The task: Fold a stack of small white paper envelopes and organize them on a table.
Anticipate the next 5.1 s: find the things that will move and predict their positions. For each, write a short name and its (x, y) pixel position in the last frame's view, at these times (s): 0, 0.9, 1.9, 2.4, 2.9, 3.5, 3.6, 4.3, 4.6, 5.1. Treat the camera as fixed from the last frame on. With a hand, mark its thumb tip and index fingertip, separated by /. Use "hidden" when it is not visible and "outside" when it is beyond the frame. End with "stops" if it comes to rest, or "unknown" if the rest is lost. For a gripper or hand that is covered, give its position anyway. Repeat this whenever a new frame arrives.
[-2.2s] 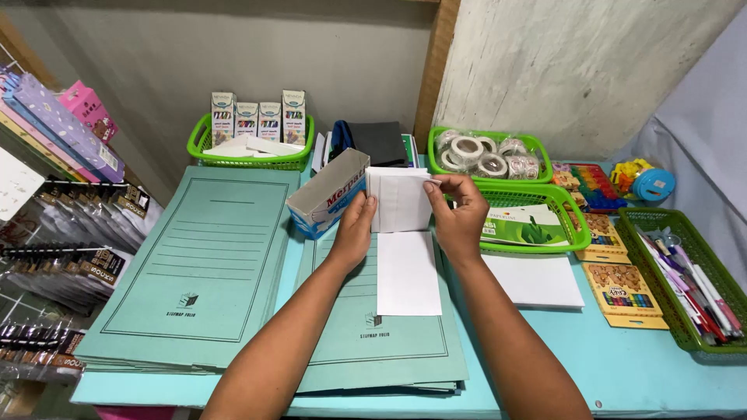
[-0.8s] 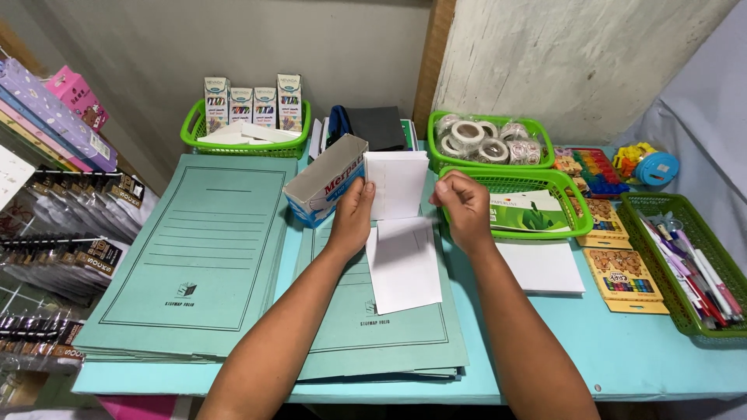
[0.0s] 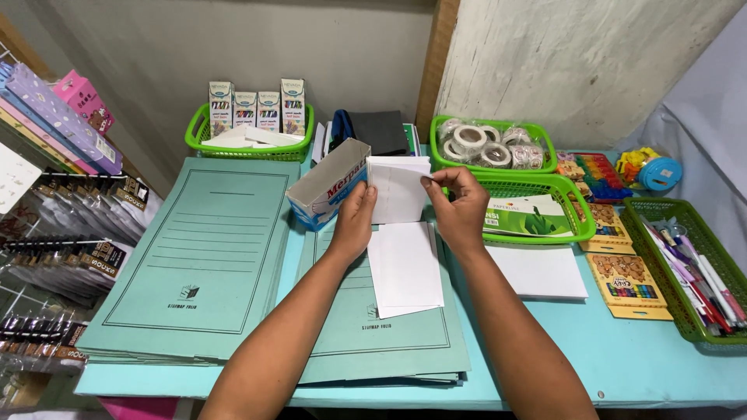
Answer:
right hand: (425, 181)/(433, 180) (419, 187)/(433, 175) (420, 189)/(431, 180) (428, 183)/(436, 183) (427, 186)/(435, 180) (426, 187)/(432, 186) (428, 187)/(433, 187) (411, 196)/(428, 182) (421, 187)/(432, 178) (455, 198)/(442, 199)

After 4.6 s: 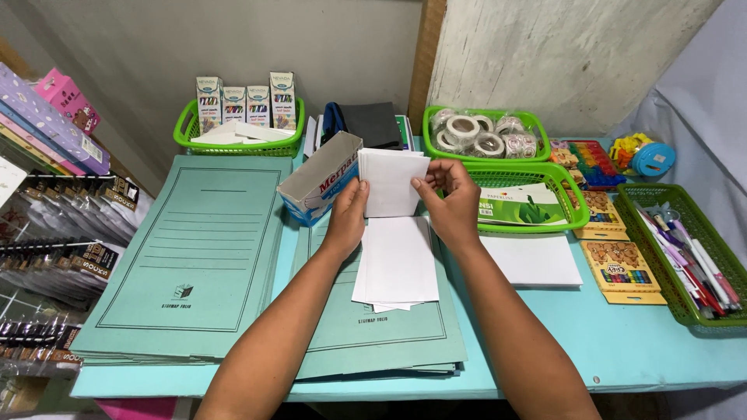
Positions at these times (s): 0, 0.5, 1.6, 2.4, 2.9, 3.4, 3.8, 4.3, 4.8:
right hand: (414, 180)/(425, 170) (449, 190)/(437, 192) (453, 179)/(433, 192) (435, 183)/(437, 180) (409, 186)/(423, 171) (420, 183)/(426, 180) (436, 176)/(434, 182) (411, 187)/(421, 181) (419, 185)/(430, 181)

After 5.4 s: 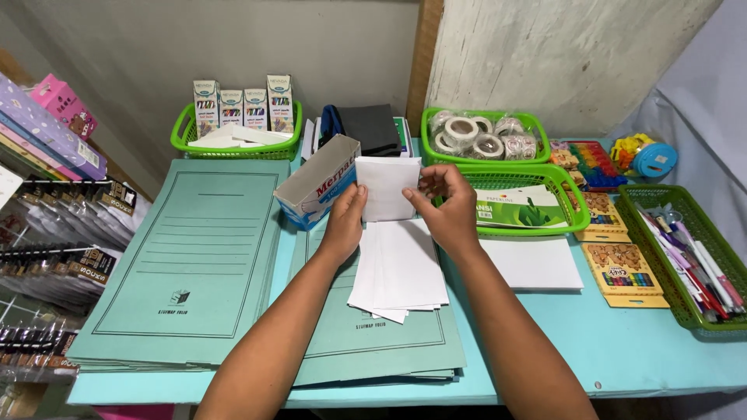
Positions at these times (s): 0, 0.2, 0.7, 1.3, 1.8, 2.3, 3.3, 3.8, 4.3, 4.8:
right hand: (406, 190)/(423, 177) (412, 185)/(421, 183) (429, 196)/(437, 194) (407, 191)/(421, 191) (419, 182)/(425, 184) (438, 204)/(426, 218) (423, 191)/(432, 188) (411, 190)/(426, 174) (434, 189)/(431, 186) (414, 186)/(422, 182)

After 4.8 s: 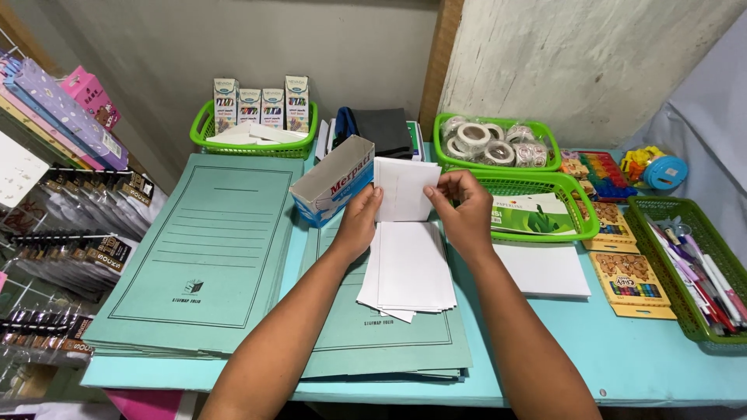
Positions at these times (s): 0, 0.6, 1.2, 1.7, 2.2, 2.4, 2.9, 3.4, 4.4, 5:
right hand: (427, 189)/(436, 186) (448, 185)/(446, 188) (434, 188)/(441, 187) (450, 196)/(440, 200) (427, 192)/(434, 185) (434, 189)/(441, 184) (428, 191)/(438, 183) (434, 188)/(440, 186) (449, 193)/(450, 190) (423, 192)/(432, 187)

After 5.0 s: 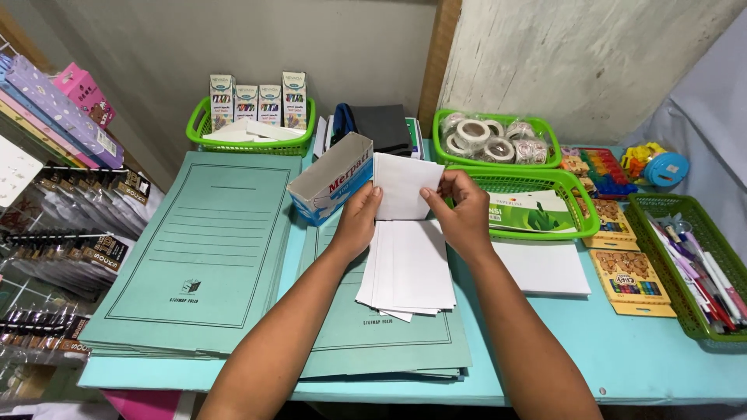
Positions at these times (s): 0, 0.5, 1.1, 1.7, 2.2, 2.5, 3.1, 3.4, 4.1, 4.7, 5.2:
right hand: (423, 191)/(432, 186) (436, 187)/(441, 187) (422, 195)/(435, 189) (440, 192)/(448, 190) (418, 197)/(427, 194) (431, 190)/(436, 188) (421, 195)/(429, 184) (429, 189)/(435, 178) (459, 194)/(439, 204) (423, 193)/(434, 187) (461, 193)/(442, 199)

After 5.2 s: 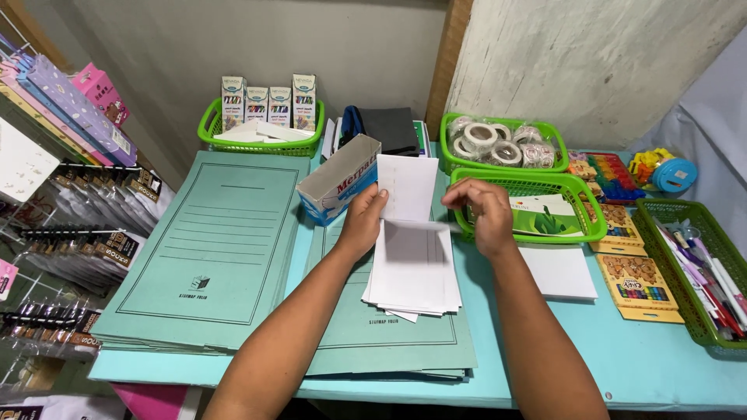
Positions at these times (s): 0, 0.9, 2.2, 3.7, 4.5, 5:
left hand: (386, 191)/(399, 192) (384, 192)/(399, 194) (393, 197)/(404, 195) (393, 197)/(404, 200) (402, 252)/(383, 223) (402, 233)/(367, 221)
right hand: (469, 195)/(449, 201) (468, 201)/(454, 212) (428, 196)/(437, 184) (431, 195)/(432, 179) (443, 265)/(456, 249) (440, 263)/(455, 242)

